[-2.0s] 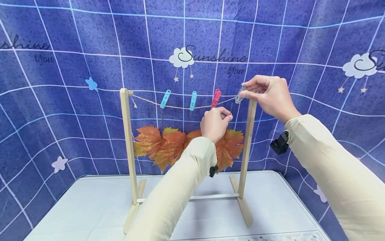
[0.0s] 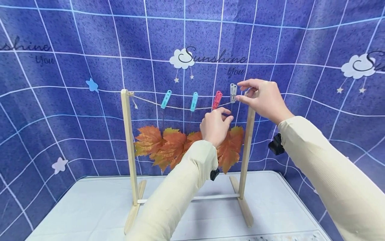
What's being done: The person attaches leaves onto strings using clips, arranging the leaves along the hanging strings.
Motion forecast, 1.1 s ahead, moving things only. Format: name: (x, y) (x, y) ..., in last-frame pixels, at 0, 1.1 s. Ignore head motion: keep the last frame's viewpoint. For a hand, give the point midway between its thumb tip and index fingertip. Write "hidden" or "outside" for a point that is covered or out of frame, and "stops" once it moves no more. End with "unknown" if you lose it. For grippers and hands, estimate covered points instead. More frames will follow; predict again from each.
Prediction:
left hand: (227, 114) (198, 129)
right hand: (233, 91) (234, 117)

